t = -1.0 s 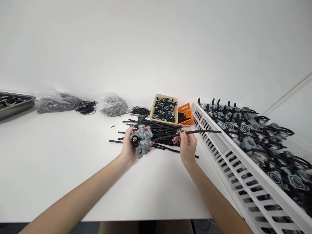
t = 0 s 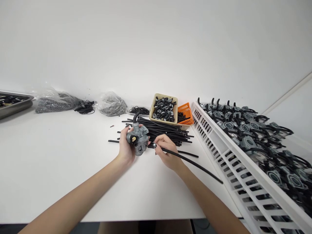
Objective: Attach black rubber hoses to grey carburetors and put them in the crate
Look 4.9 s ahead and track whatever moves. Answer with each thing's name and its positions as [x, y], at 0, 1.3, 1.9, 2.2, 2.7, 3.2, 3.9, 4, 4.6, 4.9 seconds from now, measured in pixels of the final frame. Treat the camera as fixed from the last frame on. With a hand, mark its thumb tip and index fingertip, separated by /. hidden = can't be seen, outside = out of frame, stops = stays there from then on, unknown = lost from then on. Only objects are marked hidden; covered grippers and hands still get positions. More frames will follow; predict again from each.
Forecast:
grey carburetor: [139, 139] [141, 142] [147, 148] [148, 148] [147, 149] [148, 149] [148, 150] [148, 150] [146, 153] [147, 156]
black rubber hose: [187, 160] [189, 148] [158, 120] [161, 120] [171, 122] [161, 122] [152, 131] [152, 131] [153, 140] [155, 148]
left hand: [131, 126]/[141, 125] [133, 130]/[144, 128] [144, 137]/[149, 133] [145, 140]/[151, 134] [149, 145]/[151, 135] [148, 140]/[150, 134] [141, 134]/[150, 133] [141, 134]/[150, 133] [145, 133]/[151, 133] [149, 135]/[154, 144]
right hand: [156, 145]/[157, 155] [150, 149]/[150, 160] [153, 143]/[160, 151] [156, 142]/[162, 141] [160, 141]/[167, 134] [157, 141]/[156, 136] [158, 142]/[153, 135] [158, 142]/[154, 135] [155, 145]/[151, 136] [156, 150]/[151, 138]

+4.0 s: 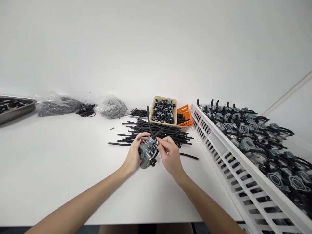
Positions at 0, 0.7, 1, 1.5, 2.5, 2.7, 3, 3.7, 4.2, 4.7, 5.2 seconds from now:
grey carburetor: [148, 152] [146, 155] [146, 158] [145, 147] [143, 151] [144, 153] [147, 152] [148, 158] stops
black rubber hose: [152, 133] [153, 142] [155, 150] [153, 136] [150, 141] [152, 140] [154, 140] [155, 147] [155, 147] [155, 146] [155, 151]
left hand: [141, 136]/[149, 135] [144, 135]/[151, 135] [149, 137]/[154, 146] [142, 134]/[144, 133] [141, 133]/[145, 139] [141, 131]/[149, 142] [143, 132]/[151, 143] [152, 140]/[151, 146] [153, 141]/[151, 147] [151, 139]/[153, 142] [152, 139]/[154, 141]
right hand: [157, 144]/[153, 137] [155, 147]/[150, 138] [155, 153]/[151, 140] [166, 135]/[163, 133] [154, 148]/[153, 146] [153, 148]/[153, 144] [156, 146]/[156, 143] [158, 152]/[157, 151] [159, 154]/[160, 154] [158, 152]/[157, 153] [158, 150]/[160, 154]

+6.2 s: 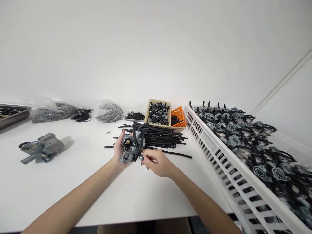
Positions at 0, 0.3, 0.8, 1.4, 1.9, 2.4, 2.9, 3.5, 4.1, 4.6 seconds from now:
grey carburetor: [132, 148] [131, 148] [132, 149] [133, 151] [135, 155] [132, 149] [127, 145] [129, 148] [134, 148] [144, 149]
black rubber hose: [137, 143] [137, 143] [140, 142] [141, 144] [143, 148] [140, 144] [134, 141] [134, 144] [138, 146] [141, 147]
left hand: [128, 130]/[139, 137] [126, 130]/[137, 134] [128, 131]/[137, 133] [129, 134]/[140, 132] [133, 137]/[143, 135] [127, 130]/[137, 130] [119, 127]/[130, 130] [127, 128]/[142, 131] unknown
right hand: [144, 160]/[146, 166] [144, 162]/[148, 166] [144, 159]/[148, 162] [153, 149]/[152, 147] [148, 146]/[146, 141] [147, 148]/[149, 150] [141, 155]/[145, 166] [152, 145]/[150, 153] [141, 153]/[143, 143] [150, 146]/[151, 140]

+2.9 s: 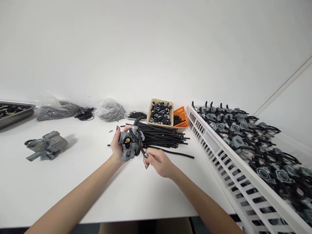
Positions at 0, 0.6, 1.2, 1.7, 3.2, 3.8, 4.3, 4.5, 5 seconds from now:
grey carburetor: [130, 144] [132, 146] [136, 147] [147, 148] [279, 205] [288, 155] [273, 150] [270, 148] [257, 143]
black rubber hose: [137, 140] [138, 143] [141, 145] [143, 146] outside hidden hidden hidden hidden
left hand: [122, 126]/[134, 128] [130, 127]/[145, 130] unknown
right hand: [145, 154]/[148, 164] [156, 144]/[154, 152] [145, 152]/[146, 142] [152, 145]/[154, 139] [275, 226]/outside [296, 172]/[282, 139] [284, 168]/[267, 138] [280, 164]/[263, 136] [265, 156]/[256, 133]

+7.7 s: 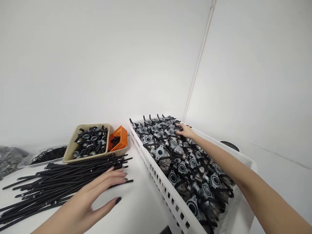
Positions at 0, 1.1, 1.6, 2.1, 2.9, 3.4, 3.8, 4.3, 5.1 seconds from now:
grey carburetor: hidden hidden hidden outside outside [57, 223] [61, 217] stops
metal cap with black rubber elbow: hidden hidden hidden hidden hidden [77, 173] [76, 184] [74, 185] [75, 186]

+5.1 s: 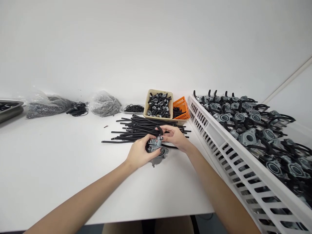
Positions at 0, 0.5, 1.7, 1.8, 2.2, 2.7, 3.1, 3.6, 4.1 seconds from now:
right hand: [160, 138]/[156, 128] [160, 136]/[154, 127] [164, 141]/[159, 133] [161, 142]/[156, 134] [165, 139]/[162, 137] [164, 139]/[159, 139] [163, 143]/[156, 138] [161, 141]/[155, 139] [162, 135]/[156, 135]

